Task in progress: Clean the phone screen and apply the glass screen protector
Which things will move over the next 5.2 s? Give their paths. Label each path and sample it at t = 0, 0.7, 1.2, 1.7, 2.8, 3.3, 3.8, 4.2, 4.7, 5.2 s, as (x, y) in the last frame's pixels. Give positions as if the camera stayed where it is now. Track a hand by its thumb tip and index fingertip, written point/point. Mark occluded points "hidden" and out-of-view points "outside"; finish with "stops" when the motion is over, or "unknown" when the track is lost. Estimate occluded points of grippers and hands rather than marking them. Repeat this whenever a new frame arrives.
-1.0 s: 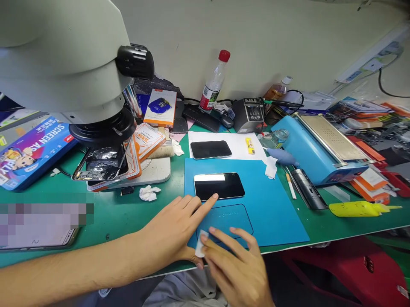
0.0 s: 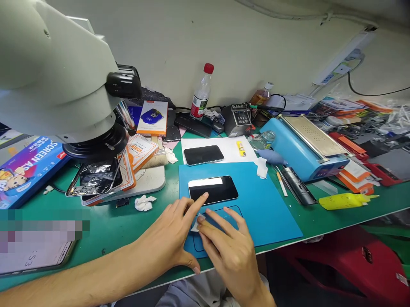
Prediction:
small white wet wipe: (196, 224) (200, 224) (236, 214) (235, 211) (199, 252) (202, 238) (210, 222) (208, 223) (205, 224) (205, 224)
left hand: (192, 272)/(208, 193) (199, 259)/(209, 199) (203, 247)/(212, 201) (202, 245)/(215, 203) (202, 268)/(212, 201) (202, 278)/(212, 202) (202, 276)/(211, 197) (207, 260)/(208, 195) (209, 249)/(208, 200) (206, 246)/(210, 200)
right hand: (203, 228)/(192, 226) (215, 229)/(206, 227) (238, 220)/(232, 216) (245, 222)/(238, 216) (215, 259)/(207, 253) (209, 250)/(199, 247) (212, 235)/(204, 231) (203, 232)/(190, 231) (216, 227)/(208, 228) (223, 227)/(214, 223)

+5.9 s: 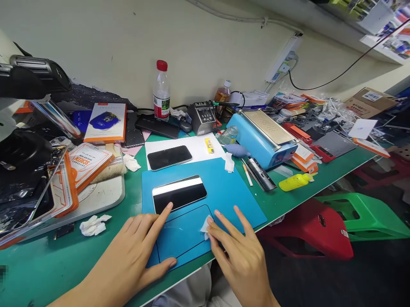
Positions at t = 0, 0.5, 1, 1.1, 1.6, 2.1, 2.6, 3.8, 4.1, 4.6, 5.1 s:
small white wet wipe: (206, 227) (204, 231) (164, 250) (191, 230) (231, 200) (228, 186) stops
white cleaning cloth: (229, 162) (229, 162) (229, 162) (229, 162) (229, 162) (231, 162) (197, 214) (224, 221) (195, 230) (181, 229) (193, 224)
left hand: (175, 252)/(174, 207) (173, 251)/(176, 206) (176, 274)/(175, 204) (175, 279)/(174, 204) (170, 267)/(176, 207) (169, 255)/(179, 208) (167, 253)/(176, 204) (168, 256)/(175, 204) (169, 256)/(174, 202) (165, 255)/(175, 202) (164, 255)/(174, 202)
right hand: (216, 230)/(208, 227) (208, 241)/(199, 238) (182, 250)/(169, 248) (192, 238)/(180, 234) (238, 194)/(232, 195) (229, 157)/(233, 156) (195, 249)/(190, 228) (228, 220)/(225, 217) (195, 225)/(191, 215) (192, 237)/(179, 231) (204, 234)/(190, 224)

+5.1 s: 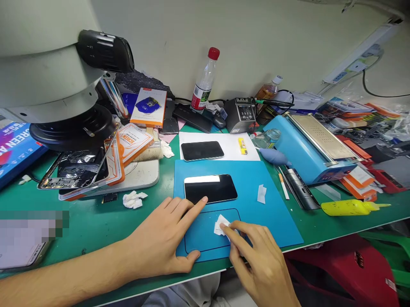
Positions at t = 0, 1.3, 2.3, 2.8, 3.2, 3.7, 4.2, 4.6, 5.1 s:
white cleaning cloth: (221, 225) hidden (222, 210) (199, 215) (194, 219) (189, 239) (222, 233) (225, 236) (194, 227)
left hand: (191, 248)/(209, 199) (185, 241)/(208, 195) (190, 245)/(207, 194) (189, 240)/(207, 193) (189, 246)/(208, 196) (186, 244)/(209, 202) (190, 250)/(211, 201) (186, 251)/(210, 200) (185, 244)/(208, 199)
right hand: (237, 240)/(223, 225) (198, 227)/(187, 223) (224, 214)/(221, 213) (205, 222)/(198, 219) (198, 226)/(188, 232) (193, 242)/(190, 251) (227, 235)/(219, 231) (232, 237)/(218, 231) (199, 226)/(192, 226)

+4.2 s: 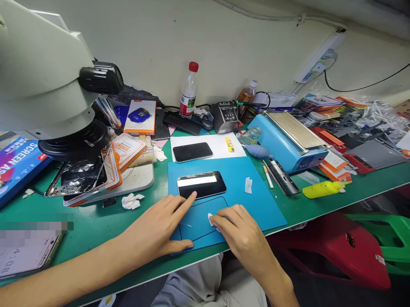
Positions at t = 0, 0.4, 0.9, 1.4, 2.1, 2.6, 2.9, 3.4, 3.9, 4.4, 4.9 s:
white cleaning cloth: (212, 220) (214, 222) (187, 217) (202, 228) (188, 210) (184, 222) (186, 232) (219, 219) (226, 200) (226, 207) (233, 210)
left hand: (186, 241)/(200, 193) (183, 242)/(198, 192) (182, 236)/(197, 192) (183, 237)/(196, 193) (186, 239)/(194, 186) (187, 238)/(195, 188) (186, 236)/(195, 190) (183, 237)/(196, 193) (182, 235)/(199, 198) (181, 235)/(200, 207) (182, 235)/(201, 207)
right hand: (217, 222)/(210, 220) (221, 223)/(209, 219) (192, 216)/(186, 218) (213, 227)/(203, 229) (195, 214)/(187, 210) (192, 226)/(183, 225) (195, 235)/(185, 237) (230, 224)/(217, 220) (231, 201)/(225, 200) (233, 215)/(223, 209) (240, 214)/(230, 212)

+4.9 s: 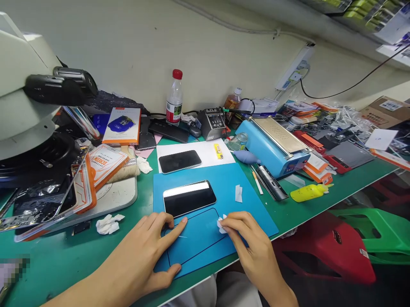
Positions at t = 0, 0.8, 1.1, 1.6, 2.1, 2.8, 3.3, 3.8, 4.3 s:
white cleaning cloth: (222, 223) (225, 224) (211, 213) (180, 230) (212, 213) (181, 223) (175, 236) (169, 250) (188, 254)
left hand: (169, 256)/(188, 222) (169, 253)/(190, 223) (168, 255)/(191, 223) (167, 254)/(183, 226) (174, 261)/(182, 227) (172, 266)/(184, 207) (173, 258)/(181, 206) (172, 266)/(182, 216) (170, 274)/(184, 211)
right hand: (229, 227)/(219, 226) (234, 222)/(224, 216) (220, 217)/(207, 213) (199, 230)/(187, 230) (217, 216)/(209, 212) (186, 231)/(179, 250) (165, 239)/(162, 261) (174, 263)/(172, 286) (202, 254)/(196, 274)

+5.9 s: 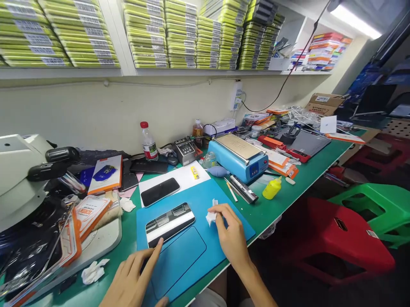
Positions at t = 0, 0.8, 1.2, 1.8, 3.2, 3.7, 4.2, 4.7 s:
black-rimmed glass screen protector: (176, 262) (176, 252) (178, 243) (178, 234) (152, 257) (151, 260) (151, 254) (152, 251)
white cleaning cloth: (211, 217) (224, 219) (224, 219) (224, 219) (151, 240) (145, 251) (161, 231) (134, 283)
left hand: (154, 285)/(162, 243) (153, 273)/(155, 236) (156, 270)/(155, 236) (159, 260)/(143, 214) (143, 226)/(164, 215) (145, 227)/(165, 219) (147, 229)/(167, 222) (143, 228)/(164, 219)
right hand: (219, 211)/(209, 211) (191, 249)/(190, 213) (190, 250)/(191, 213) (190, 239)/(192, 210) (162, 249)/(153, 248) (156, 251)/(140, 249) (158, 227)/(156, 230) (142, 282)/(132, 287)

